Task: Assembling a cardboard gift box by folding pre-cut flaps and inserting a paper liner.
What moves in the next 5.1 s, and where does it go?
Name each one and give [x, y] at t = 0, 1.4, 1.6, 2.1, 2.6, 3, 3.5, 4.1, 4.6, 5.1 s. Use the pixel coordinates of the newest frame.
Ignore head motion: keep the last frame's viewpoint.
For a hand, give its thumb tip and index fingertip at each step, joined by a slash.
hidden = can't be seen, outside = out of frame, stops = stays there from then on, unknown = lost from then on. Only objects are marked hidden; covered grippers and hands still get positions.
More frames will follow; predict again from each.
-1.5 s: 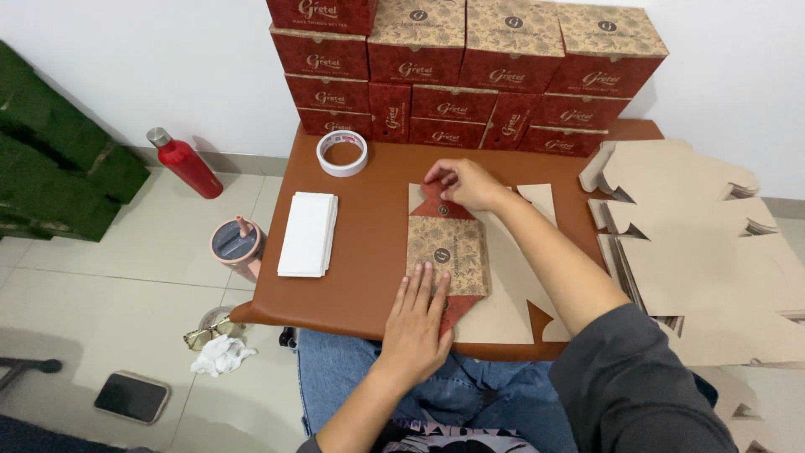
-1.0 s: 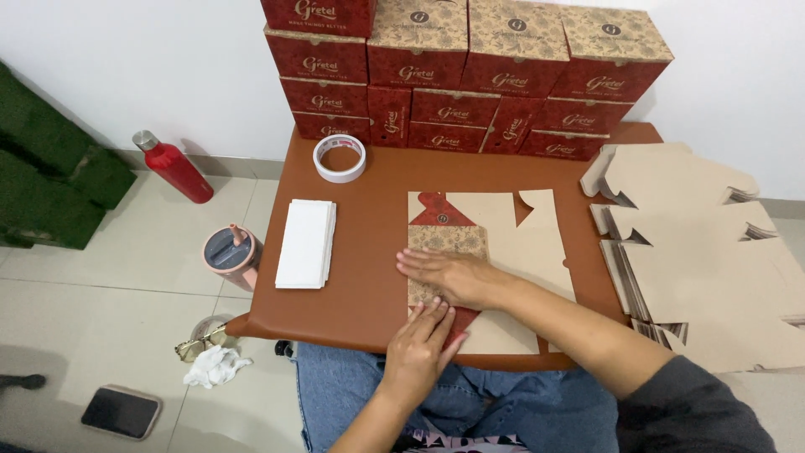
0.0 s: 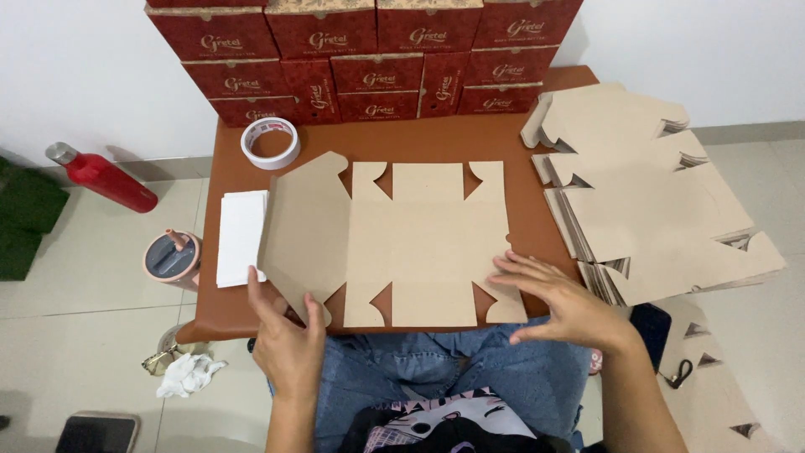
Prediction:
red and tan cardboard gift box: [415, 243] [430, 230] [425, 228] [413, 231] [412, 232] [410, 228] [454, 221] [411, 248] [400, 243] [399, 242]
left hand: [304, 299]/[241, 273] [409, 263]/[413, 217] [405, 261]/[412, 253] [367, 342]/[367, 263] [354, 267]/[354, 235] [363, 262]/[344, 231] [379, 246]/[390, 195] [372, 308]/[379, 281] [425, 310]/[392, 267] [424, 312]/[401, 265]
right hand: [510, 353]/[492, 282] [483, 304]/[474, 262] [457, 306]/[453, 266] [407, 310]/[400, 266] [398, 307]/[388, 277] [369, 305]/[362, 277] [499, 315]/[502, 261] [363, 391]/[380, 287] [469, 327]/[469, 293] [434, 320]/[441, 271]

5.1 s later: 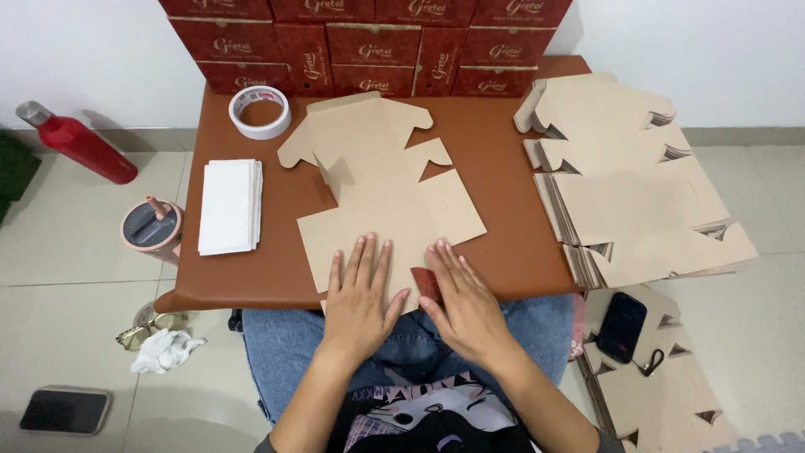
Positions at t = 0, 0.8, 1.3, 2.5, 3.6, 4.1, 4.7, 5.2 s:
red and tan cardboard gift box: [387, 219] [376, 222] [380, 220] [373, 210] [376, 227] [415, 237] [423, 226] [418, 224]
left hand: [409, 291]/[389, 243] [406, 303]/[403, 241] [405, 299]/[400, 236] [405, 296]/[399, 234] [316, 289]/[361, 247] [402, 291]/[397, 291] [431, 256]/[430, 256] [414, 258]/[423, 262]
right hand: [419, 297]/[429, 250] [418, 267]/[418, 227] [452, 163]/[458, 160] [416, 118]/[395, 111] [452, 315]/[461, 249] [540, 250]/[564, 218] [495, 294]/[487, 290] [469, 278]/[461, 278]

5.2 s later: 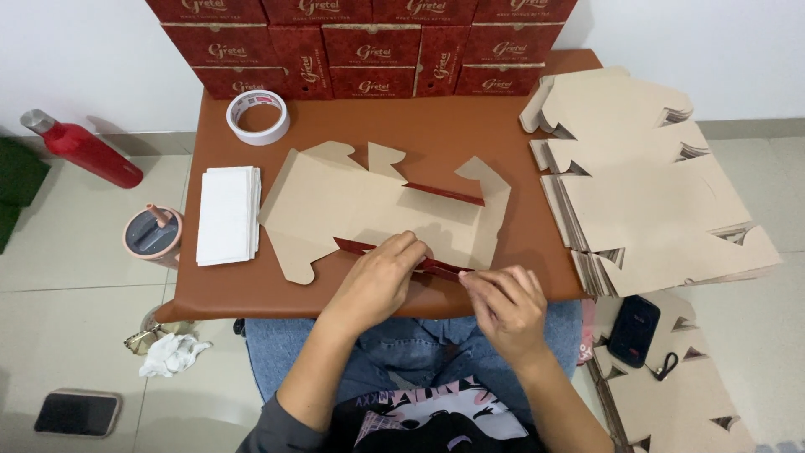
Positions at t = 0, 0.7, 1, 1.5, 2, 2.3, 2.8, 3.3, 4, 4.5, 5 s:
red and tan cardboard gift box: [418, 224] [412, 232] [410, 218] [405, 216] [408, 216] [409, 213] [410, 210] [408, 210] [406, 209] [431, 215] [428, 212]
left hand: [413, 260]/[423, 263] [406, 283]/[409, 290] [316, 251]/[342, 227] [382, 299]/[375, 294] [400, 281]/[404, 271] [399, 275]/[405, 260] [405, 272]/[400, 265] [399, 268]/[396, 264] [408, 273]/[411, 262] [351, 272]/[371, 247] [387, 249]/[392, 249]
right hand: [471, 279]/[463, 279] [545, 243]/[515, 242] [427, 306]/[418, 304] [425, 263]/[429, 260] [425, 259]/[422, 264] [439, 253]/[423, 252] [489, 233]/[479, 232] [466, 242]/[465, 238] [435, 250]/[429, 258] [430, 297]/[434, 260] [443, 272]/[440, 268]

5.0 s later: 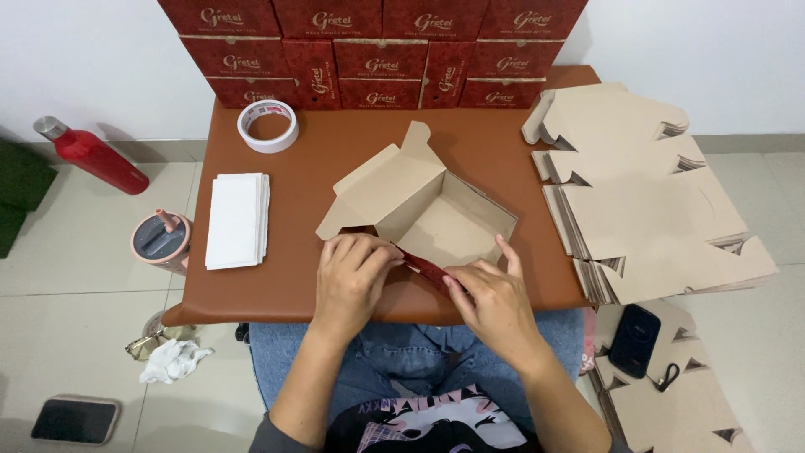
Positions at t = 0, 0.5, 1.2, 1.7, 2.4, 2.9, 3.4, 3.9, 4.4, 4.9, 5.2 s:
white paper liner sheet: [237, 220] [237, 220] [237, 220] [206, 216] [167, 226] [399, 223] [432, 228] [436, 240] stops
left hand: [396, 257]/[401, 257] [436, 279]/[438, 255] [404, 293]/[395, 254] [201, 265]/[187, 242] [215, 264]/[168, 220] [357, 240]/[357, 217] [392, 219]/[401, 222] [360, 164]/[340, 159] [339, 153]/[328, 133] [366, 199]/[350, 165] [385, 237]/[378, 206]
right hand: [450, 279]/[447, 276] [443, 282]/[441, 276] [470, 289]/[473, 258] [224, 262]/[213, 246] [224, 249]/[204, 247] [467, 227]/[460, 223] [444, 227]/[455, 240] [477, 154]/[484, 151] [479, 131]/[476, 119] [511, 205]/[514, 178] [509, 231]/[513, 217]

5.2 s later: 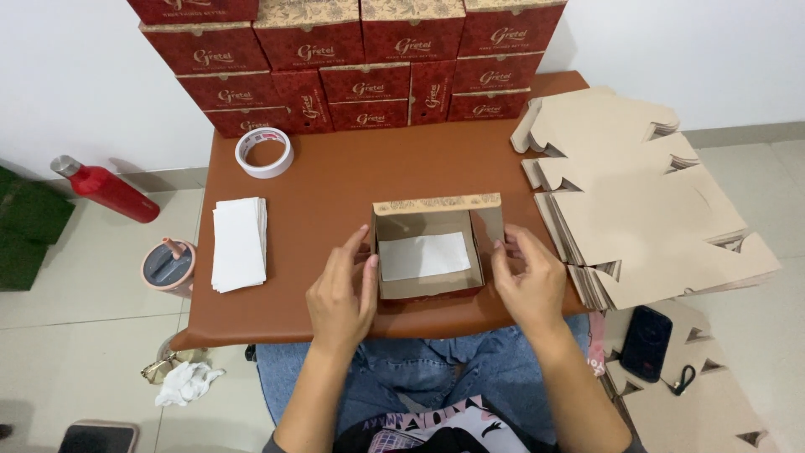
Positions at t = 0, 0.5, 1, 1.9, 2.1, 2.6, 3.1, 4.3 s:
left hand: [374, 257]/[365, 227] [367, 267]/[367, 234] [374, 273]/[362, 236] [374, 274]/[371, 227] [373, 278]/[377, 234] [372, 279]/[385, 246] [400, 293]/[402, 263] [404, 294]/[404, 268]
right hand: [498, 242]/[501, 228] [480, 262]/[487, 237] [479, 269]/[481, 227] [492, 265]/[481, 218] [495, 263]/[486, 214] [494, 271]/[469, 245] [475, 287]/[466, 261] [483, 274]/[477, 276]

